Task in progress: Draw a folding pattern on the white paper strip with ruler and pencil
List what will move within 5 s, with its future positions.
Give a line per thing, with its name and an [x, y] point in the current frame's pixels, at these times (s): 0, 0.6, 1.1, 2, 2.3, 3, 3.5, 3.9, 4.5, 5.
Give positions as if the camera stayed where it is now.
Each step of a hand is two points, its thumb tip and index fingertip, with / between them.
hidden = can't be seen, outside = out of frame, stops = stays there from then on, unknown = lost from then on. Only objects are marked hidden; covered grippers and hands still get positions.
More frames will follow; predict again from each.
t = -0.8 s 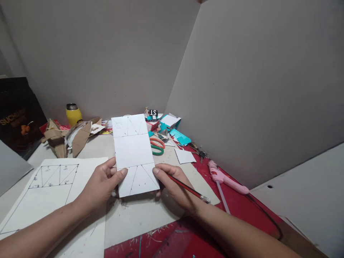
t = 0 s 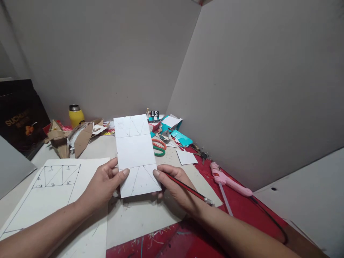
white paper strip with pencil lines: [136, 153] [143, 145] [143, 146] [142, 146] [138, 149] [132, 156] [133, 156] [133, 155] [133, 156] [134, 153]
red pencil: [187, 187] [190, 185] [189, 185] [188, 188] [187, 191] [184, 193] [183, 193] [184, 193] [184, 193] [184, 191]
left hand: [133, 168]/[133, 160] [134, 171]/[135, 174] [134, 171]/[136, 174] [134, 171]/[133, 179] [135, 173]/[135, 173] [135, 175]/[138, 170] [135, 174]/[138, 169] [136, 178]/[140, 172] stops
right hand: [151, 170]/[151, 180] [155, 165]/[150, 171] [155, 164]/[152, 173] [155, 165]/[150, 170] [152, 168]/[149, 176] [148, 175]/[147, 185] stops

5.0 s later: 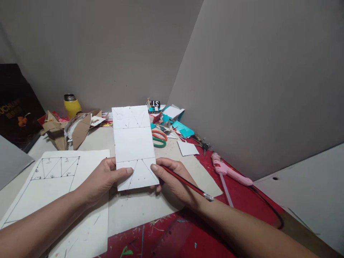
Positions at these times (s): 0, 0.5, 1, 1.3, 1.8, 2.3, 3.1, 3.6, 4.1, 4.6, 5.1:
white paper strip with pencil lines: [134, 145] [134, 147] [134, 147] [134, 147] [134, 147] [134, 147] [134, 147] [134, 147] [135, 146] [138, 145] [142, 148]
left hand: [136, 171]/[141, 165] [135, 171]/[141, 165] [135, 172]/[141, 165] [134, 172]/[141, 164] [134, 172]/[140, 164] [135, 172]/[141, 165] [134, 172]/[140, 165] [134, 171]/[140, 164] [135, 172]/[141, 164] [132, 167]/[135, 157] [134, 170]/[134, 160]

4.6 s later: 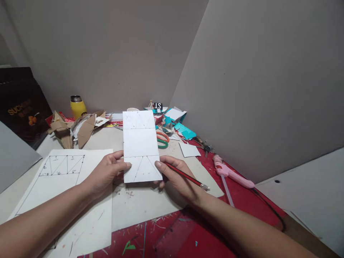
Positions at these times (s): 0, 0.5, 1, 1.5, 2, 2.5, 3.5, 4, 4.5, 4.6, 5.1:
white paper strip with pencil lines: [141, 144] [145, 147] [143, 141] [143, 148] [147, 179] [138, 223] [145, 205] [147, 210] [147, 204] [147, 204] [143, 206]
red pencil: [185, 176] [188, 176] [203, 230] [200, 232] [281, 195] [193, 209] [204, 182] [183, 172] [159, 175] [163, 172] [168, 166]
clear plastic ruler: [176, 235] [176, 235] [176, 235] [178, 244] [233, 175] [155, 187] [176, 157] [162, 153] [142, 159] [141, 155] [143, 156]
left hand: [135, 164]/[138, 155] [137, 168]/[137, 158] [134, 163]/[135, 152] [132, 157]/[129, 147] [130, 154]/[125, 153] [141, 171]/[141, 167] [135, 173]/[134, 163] [142, 222]/[145, 197] [149, 217]/[142, 195] [148, 217]/[142, 195] [131, 157]/[130, 158]
right hand: [153, 161]/[152, 168] [158, 166]/[158, 173] [192, 230]/[170, 208] [199, 234]/[198, 246] [219, 168]/[203, 158] [159, 195]/[167, 200] [175, 165]/[177, 173] [160, 161]/[155, 149] [145, 167]/[139, 161] [147, 162]/[141, 162] [150, 159]/[158, 163]

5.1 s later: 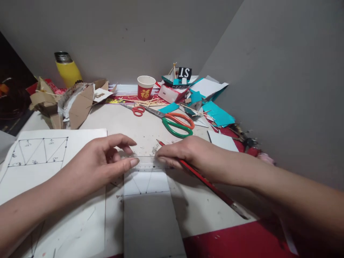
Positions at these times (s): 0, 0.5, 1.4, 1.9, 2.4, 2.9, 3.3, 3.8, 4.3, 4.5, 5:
red pencil: [200, 178] [185, 168] [179, 163] [179, 164] stops
clear plastic ruler: [159, 163] [157, 159] [155, 156] stops
left hand: [137, 158]/[135, 154] [132, 155]/[134, 156] [130, 154]/[133, 154] [131, 155]/[134, 154] [132, 154]/[136, 154] [131, 154]/[136, 154] [130, 156]/[135, 155] [132, 157]/[134, 156] [130, 156]/[135, 155] [130, 156]/[135, 155] [127, 154]/[136, 153]
right hand: [167, 161]/[180, 169] [157, 156]/[153, 159] [155, 152]/[147, 151] [155, 154]/[147, 153] [156, 154]/[148, 154] [156, 154]/[148, 154] [155, 154]/[147, 153] [154, 154]/[147, 154] [154, 155]/[149, 155] stops

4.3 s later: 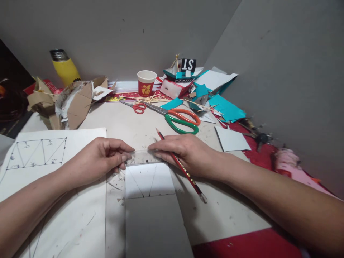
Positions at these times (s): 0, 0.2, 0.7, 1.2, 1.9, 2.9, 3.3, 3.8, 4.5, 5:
red pencil: [181, 165] [180, 164] [181, 165] [181, 165] [234, 165] [184, 170] [182, 172] [183, 178] [184, 177] [184, 174]
left hand: [131, 157]/[135, 155] [131, 157]/[135, 155] [127, 154]/[137, 153] [132, 155]/[136, 154] [131, 157]/[134, 158] [131, 159]/[133, 162] stops
right hand: [156, 154]/[150, 154] [156, 154]/[150, 154] [158, 153]/[153, 156] [157, 153]/[152, 156] [174, 141]/[151, 128] [149, 169]/[146, 173] stops

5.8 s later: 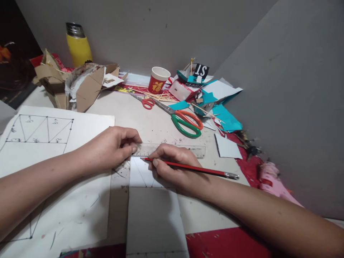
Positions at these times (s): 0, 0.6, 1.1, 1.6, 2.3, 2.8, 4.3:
red pencil: [188, 167] [223, 165] [210, 145] [203, 155] [219, 148] [214, 138] [209, 145]
clear plastic ruler: [168, 150] [165, 149] [167, 140] [164, 153] [168, 143] [174, 146] [171, 152]
left hand: [138, 149]/[140, 152] [138, 145]/[138, 146] [143, 144]/[138, 139] [147, 154]/[139, 161] [141, 143]/[140, 143] [141, 145]/[140, 147] [143, 147]/[140, 151]
right hand: [156, 163]/[151, 166] [184, 144]/[174, 143] [184, 126]/[173, 125] [174, 133]/[168, 135] [178, 140]/[178, 142] [181, 142]/[185, 145] [178, 152]/[183, 155]

